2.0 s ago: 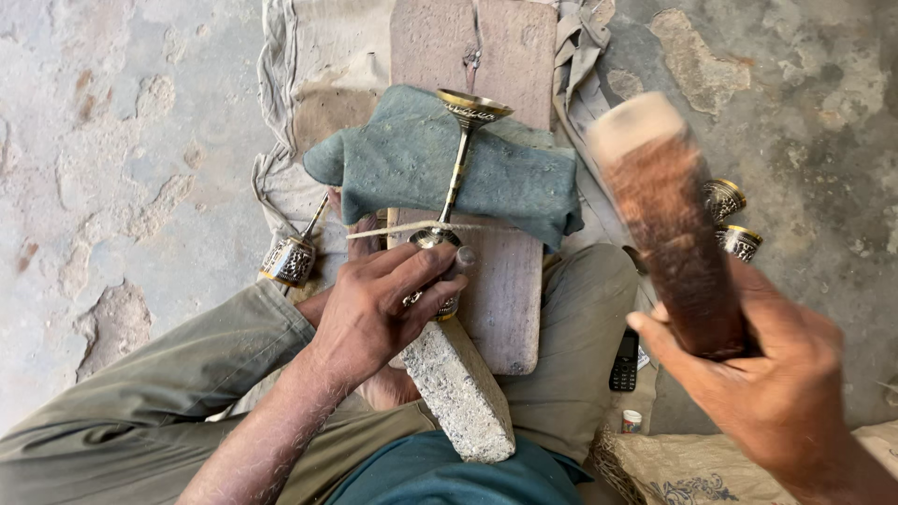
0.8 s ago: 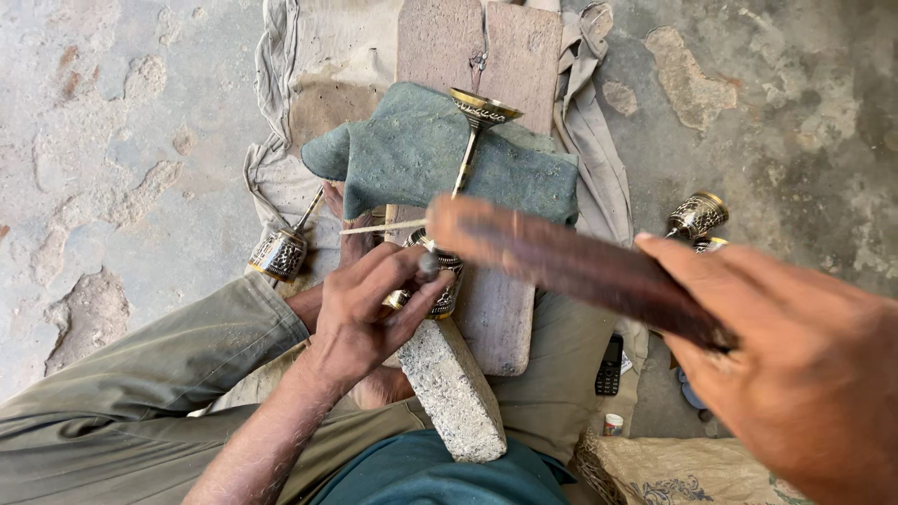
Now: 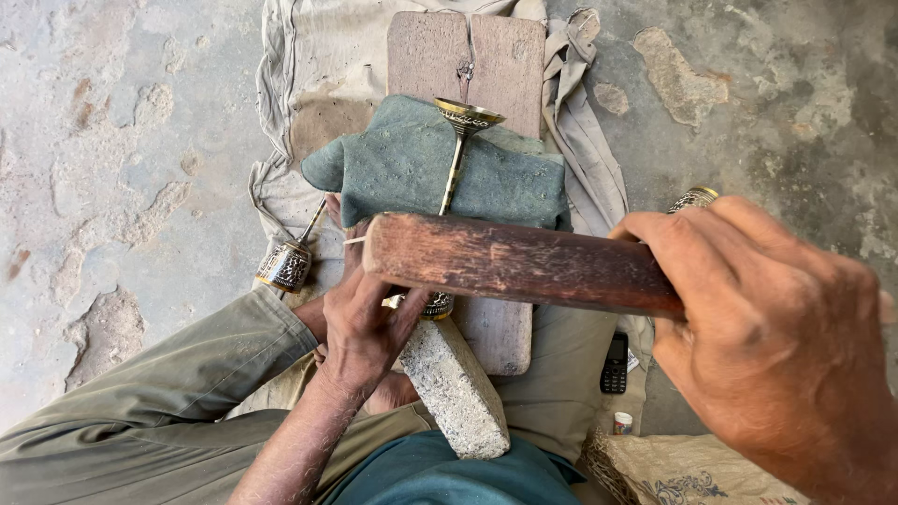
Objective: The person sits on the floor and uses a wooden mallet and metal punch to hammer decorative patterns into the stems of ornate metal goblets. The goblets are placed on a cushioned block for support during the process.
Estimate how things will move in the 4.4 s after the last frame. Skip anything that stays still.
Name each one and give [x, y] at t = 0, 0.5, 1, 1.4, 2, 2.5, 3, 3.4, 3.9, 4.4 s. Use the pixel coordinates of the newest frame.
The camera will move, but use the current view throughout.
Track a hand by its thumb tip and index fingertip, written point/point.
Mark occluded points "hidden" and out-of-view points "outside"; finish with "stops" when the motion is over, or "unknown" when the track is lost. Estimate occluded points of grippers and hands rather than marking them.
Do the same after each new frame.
wooden mallet stick: [547, 267] [568, 272] [552, 268] [541, 259] [551, 260] [583, 231] [609, 242] [545, 281] [531, 264] [551, 267]
metal punch: hidden hidden hidden hidden hidden [419, 268] [388, 263] hidden hidden hidden
left hand: [426, 285]/[407, 259] [431, 284]/[408, 266] [430, 283]/[413, 264] [433, 285]/[416, 264] [435, 286]/[419, 269] [438, 284]/[418, 261] [430, 273]/[408, 247] [416, 286]/[386, 265] [418, 278]/[390, 257] [419, 278]/[394, 259]
right hand: [646, 292]/[644, 243] [626, 285]/[609, 224] [641, 295]/[630, 235] [633, 295]/[621, 234] [637, 300]/[629, 232] [633, 294]/[647, 247] [657, 313]/[674, 258] [655, 313]/[645, 250] [584, 257]/[594, 214] [590, 271]/[578, 220]

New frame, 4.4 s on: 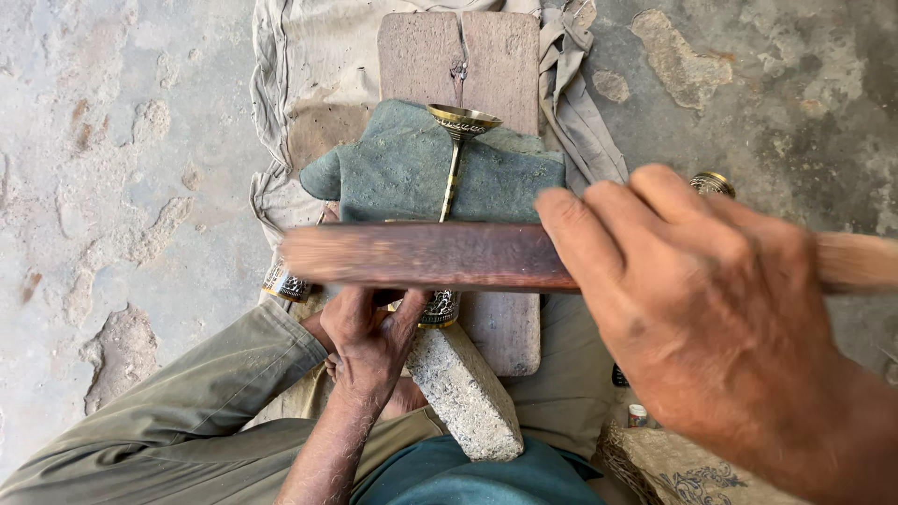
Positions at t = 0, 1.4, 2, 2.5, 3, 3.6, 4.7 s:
wooden mallet stick: [554, 258] [570, 248] [585, 260] [603, 232] [501, 256] [585, 297] [577, 373]
metal punch: hidden hidden hidden [401, 265] [390, 263] [486, 289] [515, 327]
left hand: [423, 277]/[397, 259] [426, 273]/[403, 263] [427, 284]/[400, 267] [428, 270]/[403, 267] [398, 300]/[397, 260] [472, 312]/[496, 276] [496, 310]/[508, 312]
right hand: [594, 260]/[579, 209] [627, 237]/[594, 209] [625, 248]/[619, 215] [673, 245]/[681, 224] [491, 333]/[490, 293] [554, 370]/[578, 309] [549, 399]/[564, 402]

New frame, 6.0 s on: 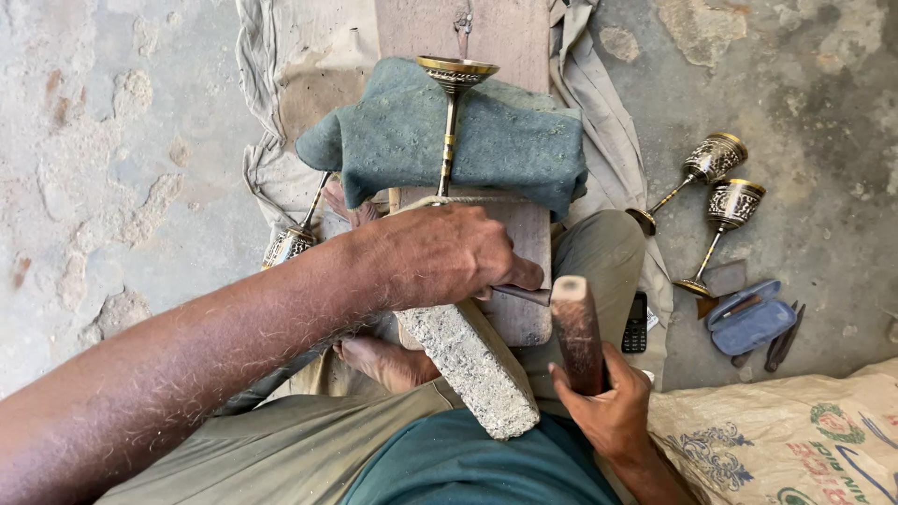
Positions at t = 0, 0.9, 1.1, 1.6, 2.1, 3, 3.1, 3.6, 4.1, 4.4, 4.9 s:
wooden mallet stick: [577, 341] [664, 361] [629, 346] [646, 344] [647, 341] [663, 359] [598, 341] [631, 327] [676, 344] [599, 327] [725, 337]
metal punch: [516, 292] [518, 292] [515, 292] [513, 289] [511, 287] [513, 293] [519, 293] [504, 276] [505, 274] [497, 271] [503, 264]
left hand: [500, 288]/[547, 280] [491, 300]/[547, 279] [492, 291]/[545, 273] [492, 295]/[538, 276] [489, 299]/[537, 281] [487, 280]/[527, 276] [491, 273]/[526, 277] [482, 285]/[524, 261] [480, 292]/[528, 264] [479, 289]/[526, 263] [476, 282]/[526, 256]
right hand: [557, 378]/[573, 368] [577, 364]/[589, 360] [571, 366]/[588, 360] [577, 362]/[594, 360] [576, 355]/[596, 356] [582, 361]/[601, 362] [578, 357]/[595, 358] [573, 362]/[601, 348] [587, 361]/[612, 360] [591, 366]/[619, 349] [610, 348]/[633, 345]

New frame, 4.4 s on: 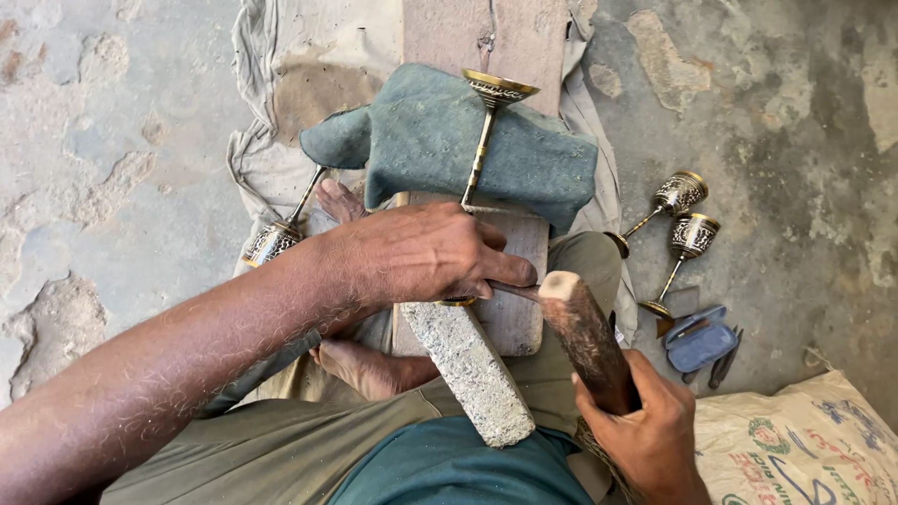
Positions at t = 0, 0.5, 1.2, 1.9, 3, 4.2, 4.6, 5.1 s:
wooden mallet stick: [589, 348] [706, 364] [706, 362] [665, 339] [603, 407] [625, 261] [602, 259] [628, 262]
metal punch: [512, 289] [519, 283] [515, 281] [516, 281] [328, 249] [494, 239] [496, 242] [503, 245]
left hand: [494, 306]/[539, 284] [492, 299]/[541, 277] [493, 299]/[539, 272] [487, 297]/[539, 273] [347, 285]/[329, 271] [481, 273]/[494, 225] [483, 272]/[499, 224] [491, 275]/[508, 228]
right hand: [580, 384]/[607, 369] [600, 369]/[623, 367] [609, 372]/[633, 360] [609, 371]/[635, 361] [528, 374]/[545, 373] [639, 302]/[657, 255] [628, 309]/[647, 262] [629, 310]/[654, 268]

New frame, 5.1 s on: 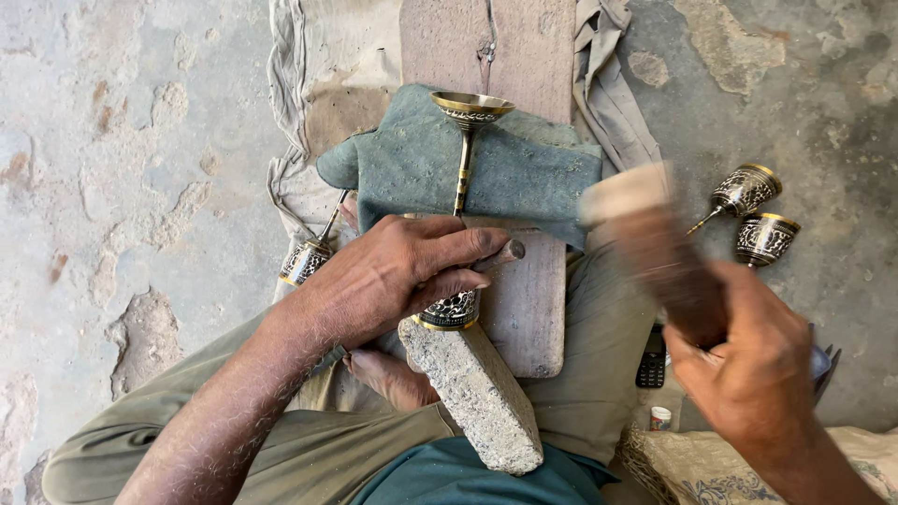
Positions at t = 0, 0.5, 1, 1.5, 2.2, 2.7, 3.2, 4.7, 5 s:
wooden mallet stick: [662, 264] [632, 280] [727, 269] [797, 280] [772, 395] [761, 179] [457, 93] [465, 126] [500, 167]
metal punch: [498, 255] [506, 261] [508, 267] [511, 251] [460, 222] [392, 223] [403, 222] [414, 223] [413, 225]
left hand: [484, 288]/[504, 237] [490, 286]/[520, 240] [491, 290]/[526, 249] [488, 284]/[520, 235] [462, 272]/[475, 224] [428, 245]/[396, 239] [432, 244]/[400, 212] [435, 247]/[413, 212] [435, 248]/[411, 213]
right hand: [666, 318]/[692, 271] [662, 322]/[676, 281] [662, 313]/[691, 271] [671, 315]/[693, 301] [641, 342]/[689, 329] [637, 274]/[660, 224] [580, 154]/[522, 74] [581, 205]/[524, 92] [606, 208]/[538, 109]

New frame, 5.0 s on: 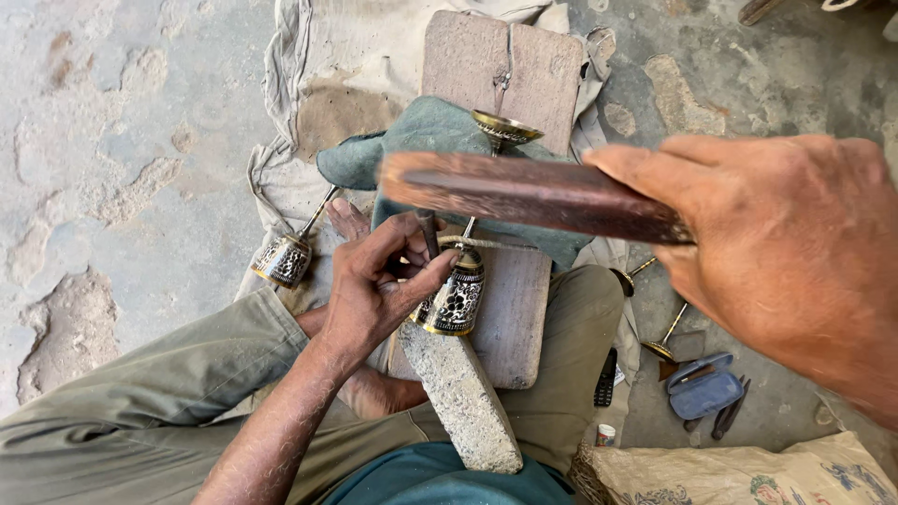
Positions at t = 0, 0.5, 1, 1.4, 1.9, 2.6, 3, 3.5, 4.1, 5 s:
wooden mallet stick: [547, 196] [549, 215] [615, 152] [662, 319] [638, 349] [661, 351] [680, 348] [618, 352] [730, 378] [678, 444]
metal punch: [429, 236] [430, 251] [426, 243] [496, 300] [499, 301] [508, 300] [506, 303] [509, 307] [504, 300] [493, 302]
left hand: [448, 260]/[429, 224] [450, 266]/[424, 250] [455, 278]/[439, 248] [481, 326]/[502, 284] [481, 328]/[507, 290] [484, 324]/[513, 288] [480, 323]/[513, 287] [472, 330]/[515, 293] [481, 324]/[515, 289] [484, 296]/[516, 289]
right hand: [634, 246]/[593, 155] [647, 234]/[602, 138] [664, 238]/[676, 168] [608, 399]/[632, 354] [609, 403]/[642, 372] [609, 395]/[641, 366] [615, 393]/[648, 365] [614, 401]/[640, 368] [618, 397]/[647, 384] [571, 412]/[602, 402]

